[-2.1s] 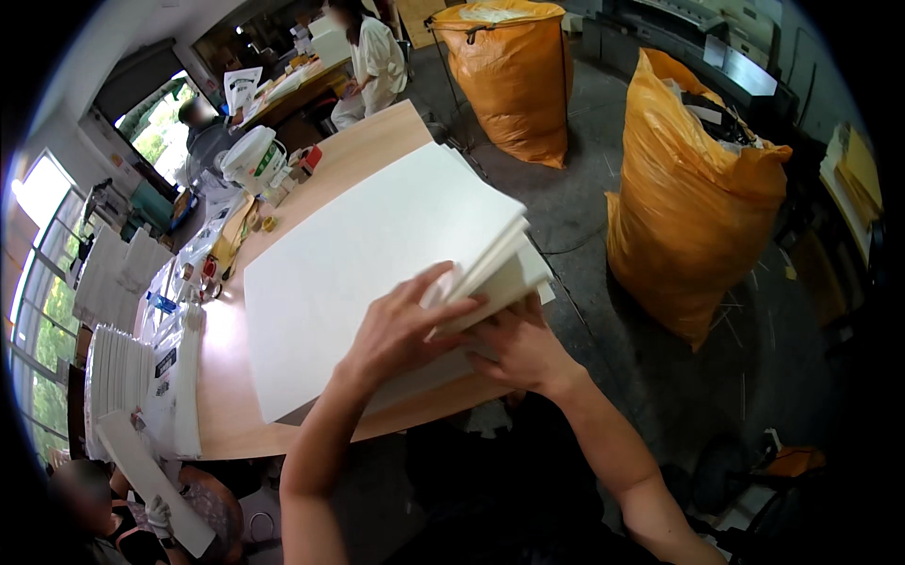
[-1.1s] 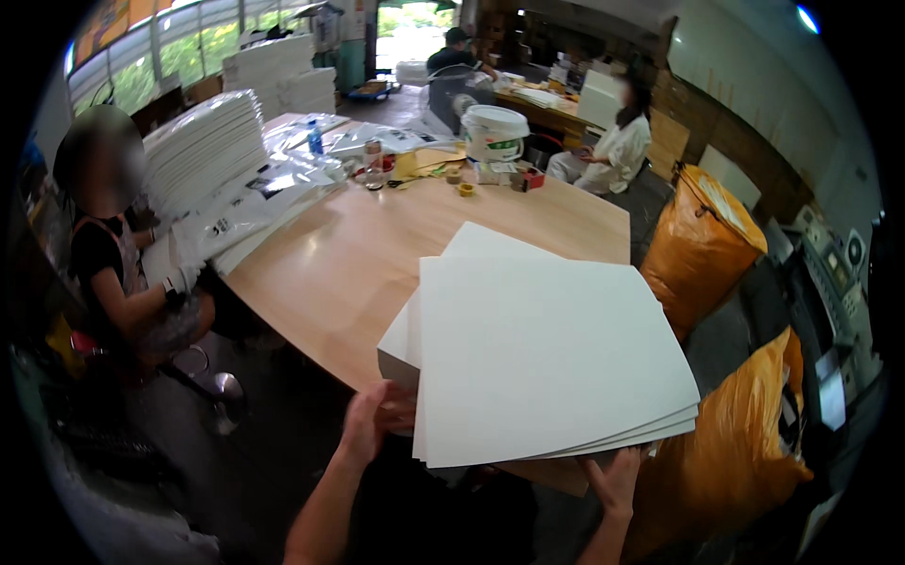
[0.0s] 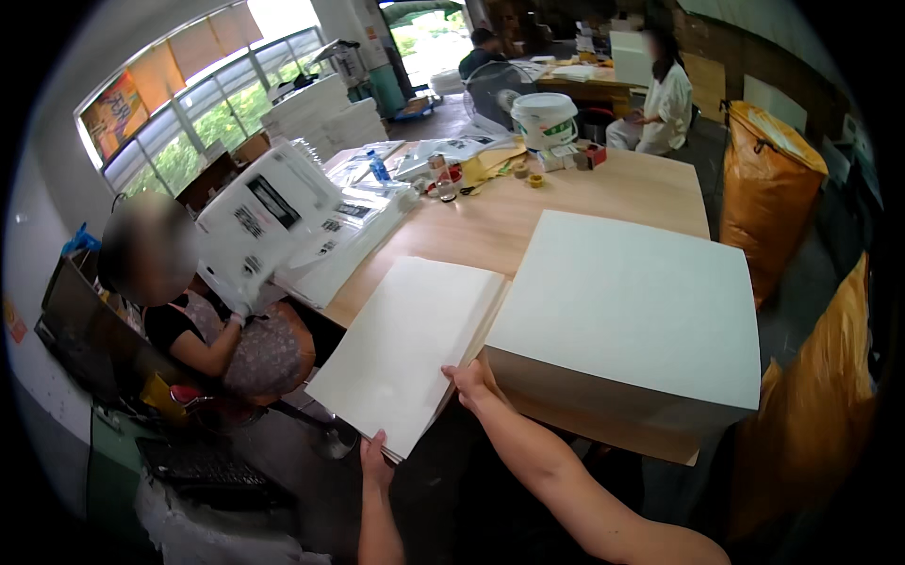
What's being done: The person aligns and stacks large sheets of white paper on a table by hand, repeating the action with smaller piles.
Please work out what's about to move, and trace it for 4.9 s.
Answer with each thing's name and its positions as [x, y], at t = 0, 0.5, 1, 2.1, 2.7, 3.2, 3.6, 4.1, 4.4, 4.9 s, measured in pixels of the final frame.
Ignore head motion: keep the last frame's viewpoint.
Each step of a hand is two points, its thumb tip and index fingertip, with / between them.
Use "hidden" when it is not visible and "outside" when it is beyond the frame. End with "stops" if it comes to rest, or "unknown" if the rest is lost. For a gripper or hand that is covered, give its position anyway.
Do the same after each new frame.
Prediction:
bundle of large white paper sheets: [410, 346] [433, 285] [490, 287] stops
left hand: [380, 431]/[377, 415] [406, 350]/[415, 346] [591, 329]/[607, 320] [684, 365]/[710, 341] [690, 378]/[708, 358] [689, 374]/[713, 360] [682, 391]/[710, 360] [689, 389]/[718, 362] [692, 382]/[717, 353] [695, 377]/[715, 365]
right hand: [440, 363]/[448, 355] [594, 477]/[589, 476] [758, 406]/[753, 422] [764, 350]/[757, 378] [771, 345]/[762, 373] [772, 347]/[765, 378] [781, 389]/[772, 404] [696, 414]/[705, 394] [750, 405]/[751, 421] [767, 356]/[763, 386]

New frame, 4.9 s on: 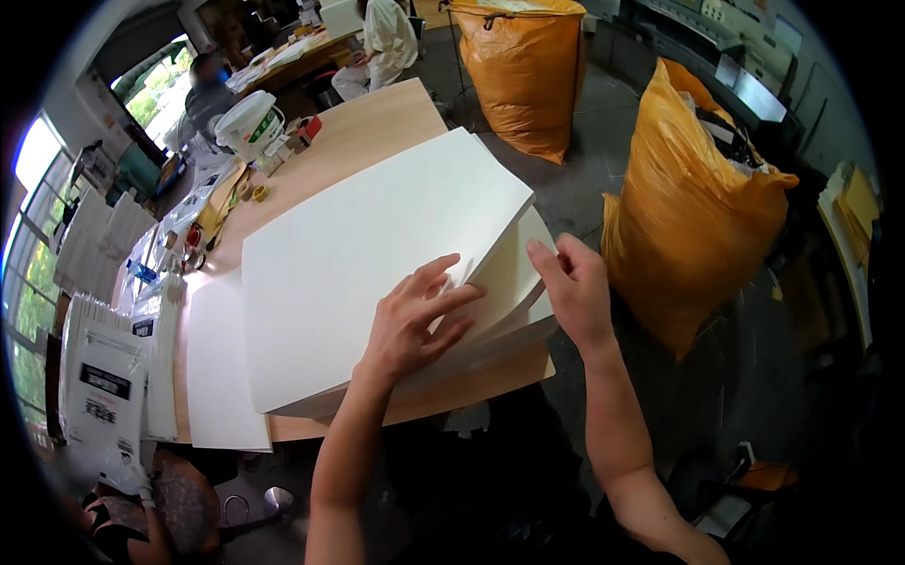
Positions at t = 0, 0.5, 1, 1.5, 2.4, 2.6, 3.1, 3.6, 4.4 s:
bundle of large white paper sheets: [379, 261] [382, 261] [383, 261] [383, 260] [381, 263] [389, 258] [400, 255] [387, 259] [391, 256]
left hand: [464, 315]/[477, 291] [476, 336]/[477, 296] [461, 319]/[474, 298] [457, 312]/[472, 291] [468, 329]/[478, 299] [464, 336]/[480, 301] [474, 318]/[486, 276] [467, 310]/[495, 297] [478, 331]/[489, 292]
right hand: [543, 241]/[560, 275] [542, 239]/[558, 271] [541, 237]/[555, 272] [547, 236]/[558, 273] [562, 244]/[567, 282] [508, 323]/[516, 305] [517, 336]/[510, 319] [558, 242]/[564, 282] [550, 242]/[561, 277]

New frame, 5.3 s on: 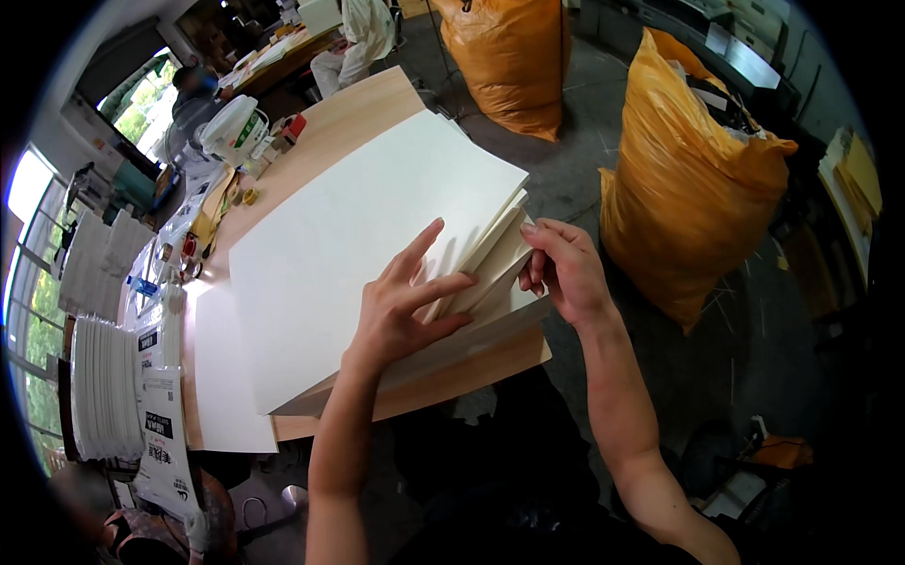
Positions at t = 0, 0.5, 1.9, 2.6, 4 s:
bundle of large white paper sheets: [368, 247] [370, 245] [371, 247] [368, 248] [334, 263]
left hand: [462, 321]/[469, 279] [466, 318]/[475, 279] [462, 320]/[473, 281] [456, 310]/[475, 285] [246, 335]/[270, 323]
right hand: [528, 223]/[540, 259] [527, 222]/[538, 256] [533, 220]/[539, 254] [532, 220]/[540, 256] [517, 232]/[504, 228]

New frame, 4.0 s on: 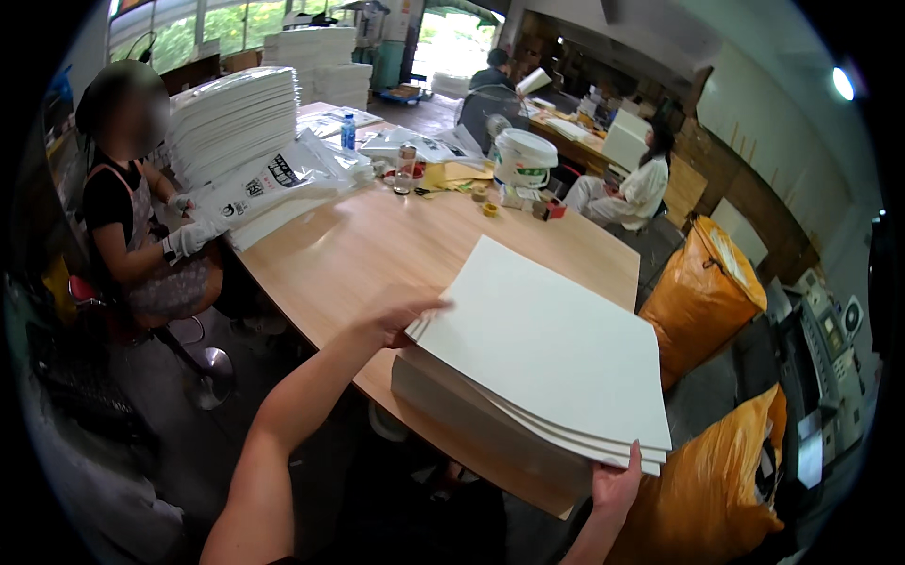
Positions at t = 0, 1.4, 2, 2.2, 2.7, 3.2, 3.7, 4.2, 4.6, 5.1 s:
bundle of large white paper sheets: [549, 346] [350, 271] [396, 287] stops
bundle of large white paper sheets: hidden [538, 365] [538, 365] [536, 366] [534, 360] [524, 356] [524, 357] [524, 355] [521, 354] [531, 363]
left hand: [449, 302]/[454, 311] [283, 319]/[293, 320] [577, 434]/[590, 437] [581, 438]/[593, 434] [573, 454]/[603, 425] [568, 460]/[599, 436] [572, 460]/[602, 442] [573, 449]/[607, 438] [575, 452]/[609, 432] [576, 450]/[617, 430]
right hand: [640, 442]/[628, 432] [659, 490]/[651, 487] [630, 480]/[622, 498] [644, 447]/[635, 474] [669, 438]/[655, 461] [665, 434]/[654, 454] [666, 433]/[653, 455] [666, 432]/[653, 457] [629, 466]/[632, 471] [581, 471]/[588, 458]

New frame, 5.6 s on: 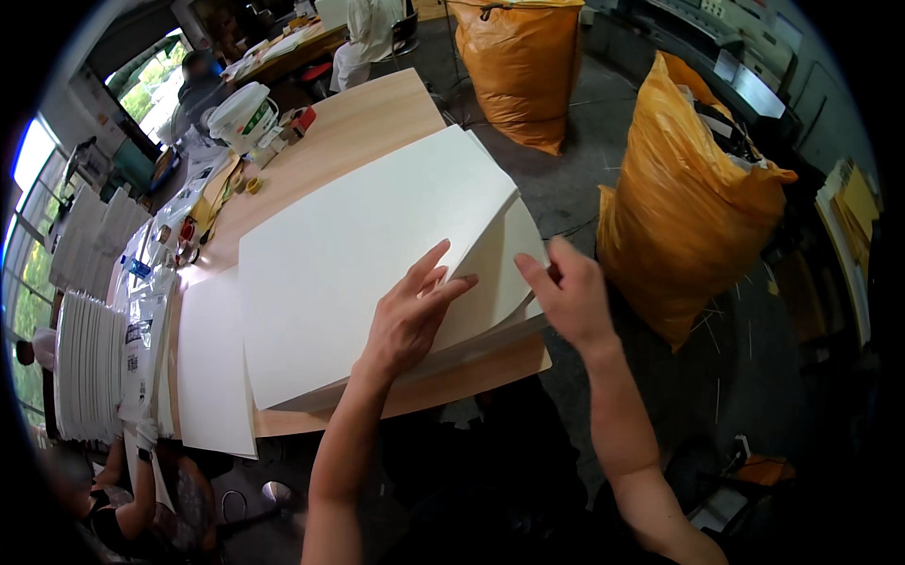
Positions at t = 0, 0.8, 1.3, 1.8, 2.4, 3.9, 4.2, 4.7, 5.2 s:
left hand: [445, 298]/[472, 281] [457, 315]/[469, 286] [463, 319]/[470, 292] [467, 324]/[472, 294] [465, 326]/[477, 295] [476, 319]/[480, 289] [480, 330]/[482, 287] [458, 300]/[491, 286] [475, 334]/[485, 295]
right hand: [522, 256]/[554, 280] [536, 234]/[547, 266] [535, 231]/[546, 267] [533, 228]/[545, 263] [541, 227]/[551, 263] [531, 243]/[545, 275] [536, 240]/[549, 272] [534, 249]/[545, 280] [538, 247]/[547, 278]

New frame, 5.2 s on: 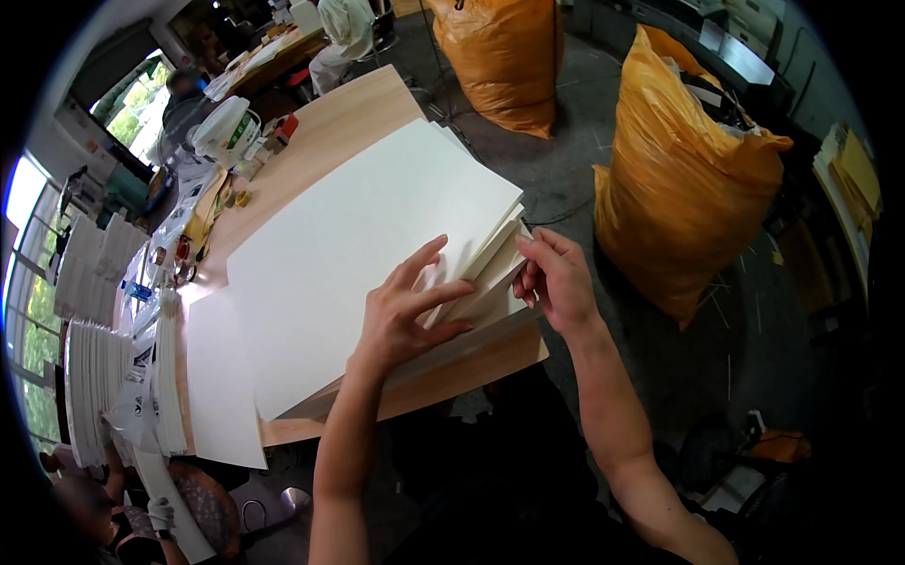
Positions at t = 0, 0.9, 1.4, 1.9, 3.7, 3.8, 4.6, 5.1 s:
bundle of large white paper sheets: [365, 257] [366, 256] [364, 258] [366, 261] [238, 356] [201, 381] [226, 375] [218, 378]
left hand: [465, 329]/[471, 289] [463, 326]/[473, 288] [453, 311]/[471, 290] [457, 327]/[476, 296] [303, 453]/[288, 431] [272, 462]/[259, 443] [251, 460]/[249, 455] [437, 313]/[448, 301]
right hand: [522, 235]/[534, 267] [529, 231]/[538, 266] [526, 230]/[538, 266] [479, 333]/[477, 304] [391, 286]/[393, 262] [285, 304]/[283, 282] [558, 267]/[549, 268] [549, 280]/[570, 296]

